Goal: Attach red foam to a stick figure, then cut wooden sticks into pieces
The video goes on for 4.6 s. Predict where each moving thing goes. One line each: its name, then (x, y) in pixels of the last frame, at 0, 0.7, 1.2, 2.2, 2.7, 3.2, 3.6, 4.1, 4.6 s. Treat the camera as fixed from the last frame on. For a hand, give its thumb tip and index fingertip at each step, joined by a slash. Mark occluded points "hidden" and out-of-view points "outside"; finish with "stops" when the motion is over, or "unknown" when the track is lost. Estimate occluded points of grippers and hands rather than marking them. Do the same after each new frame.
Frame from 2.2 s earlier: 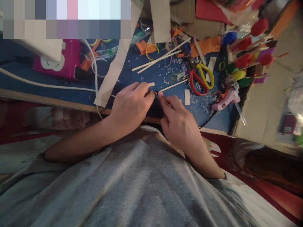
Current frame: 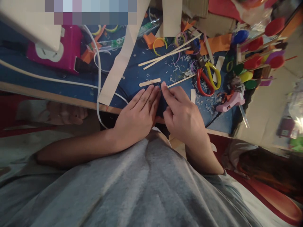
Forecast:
red and black utility knife: (162, 97) (161, 98) (161, 97) (160, 94) (162, 99) (161, 97) (160, 92) (196, 97) (200, 94)
thin wooden stick: (173, 84) (172, 82) (173, 83) (171, 78) (173, 82) (172, 81) (173, 80) (172, 81) (167, 80)
left hand: (156, 114)/(160, 93) (157, 114)/(160, 90) (158, 114)/(160, 89) (158, 115)/(160, 88) (158, 114)/(160, 89) (158, 114)/(160, 86) (157, 114)/(160, 86) (153, 97)/(162, 82) (149, 80)/(147, 83)
right hand: (169, 107)/(157, 84) (169, 108)/(154, 84) (169, 109)/(155, 83) (168, 104)/(154, 80) (171, 112)/(158, 87) (168, 108)/(156, 85) (167, 103)/(153, 79) (195, 104)/(197, 75) (199, 98)/(203, 76)

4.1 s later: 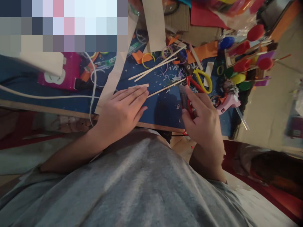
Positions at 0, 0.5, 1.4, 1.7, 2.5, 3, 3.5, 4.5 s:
red and black utility knife: (185, 104) (191, 100) (198, 95) stops
thin wooden stick: (161, 91) (157, 90) (167, 108) (164, 112) (165, 114) (165, 115) (165, 115) hidden
left hand: (144, 106)/(152, 92) (139, 91)/(139, 94) (162, 108)/(159, 108) (162, 113)/(155, 115) (155, 110)/(157, 120) (156, 110)/(153, 121) (156, 110)/(155, 121) (158, 108)/(154, 114)
right hand: (186, 110)/(183, 84) (191, 104)/(192, 84) (170, 109)/(166, 112) (167, 113)/(165, 117) (172, 114)/(165, 122) (173, 115)/(165, 123) (173, 115)/(164, 123) (176, 112)/(163, 116)

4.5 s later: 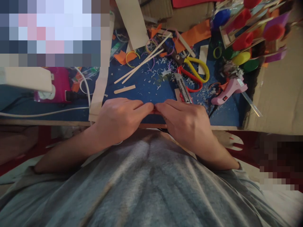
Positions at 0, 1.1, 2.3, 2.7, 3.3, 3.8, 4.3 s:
thin wooden stick: hidden hidden hidden (173, 99) (156, 108) (152, 108) (152, 110)
short wooden stick piece: hidden hidden hidden (133, 95) (146, 103) (147, 105) (143, 104)
left hand: (146, 108)/(145, 114) (145, 108)/(146, 116) (148, 108)/(149, 112) (129, 98)/(136, 95) (140, 102)/(144, 103) (145, 107)/(145, 108) (138, 107)/(137, 106)
right hand: (166, 109)/(155, 115) (166, 109)/(157, 117) (160, 107)/(154, 112) (179, 102)/(159, 96) (164, 108)/(157, 115) (162, 108)/(155, 114) (179, 99)/(180, 90)

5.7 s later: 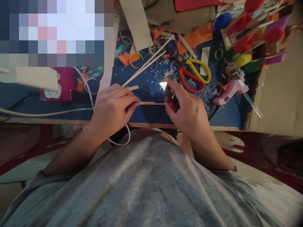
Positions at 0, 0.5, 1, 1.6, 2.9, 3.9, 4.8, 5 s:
red and black utility knife: (171, 98) (166, 99) (163, 97) (160, 97) (179, 99) (175, 105) (169, 104) (164, 103)
thin wooden stick: (157, 104) (156, 103) (155, 99) (152, 100) (155, 99) (159, 98) (159, 98) (155, 98)
left hand: (140, 102)/(139, 104) (139, 103)/(139, 105) (139, 100)/(141, 101) (132, 99)/(137, 101) (140, 102)/(143, 98) (144, 100)/(147, 100) stops
right hand: (169, 103)/(162, 80) (166, 101)/(157, 84) (162, 102)/(151, 84) (159, 99)/(149, 84) (176, 106)/(172, 76) (170, 112)/(175, 85) (165, 110)/(162, 97) (161, 109)/(156, 94)

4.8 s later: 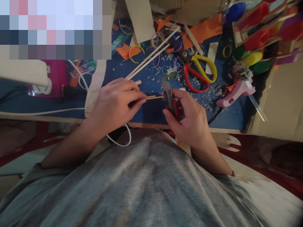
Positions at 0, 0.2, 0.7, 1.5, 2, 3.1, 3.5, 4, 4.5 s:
red and black utility knife: (171, 104) (166, 103) (167, 104) (171, 110) (168, 107) (181, 109) (180, 109) (179, 110) (166, 112)
left hand: (144, 98)/(147, 100) (145, 98)/(147, 101) (144, 99)/(147, 102) (144, 100)/(146, 104) (144, 100)/(146, 103) (143, 99)/(144, 102) (142, 99)/(143, 103) (142, 98)/(144, 103) (143, 99)/(144, 106)
right hand: (166, 111)/(164, 96) (162, 109)/(158, 92) (163, 111)/(160, 94) (169, 115)/(161, 93) (166, 111)/(159, 93) (179, 108)/(179, 93) (178, 109)/(177, 94) (176, 111)/(171, 91) (166, 113)/(156, 95)

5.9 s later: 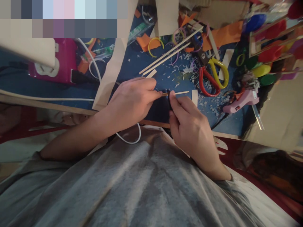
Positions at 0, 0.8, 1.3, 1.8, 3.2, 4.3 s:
left hand: (159, 96)/(156, 104) (160, 96)/(156, 103) (160, 96)/(156, 103) (159, 95)/(155, 103) (158, 96)/(156, 102) (152, 106)/(161, 92)

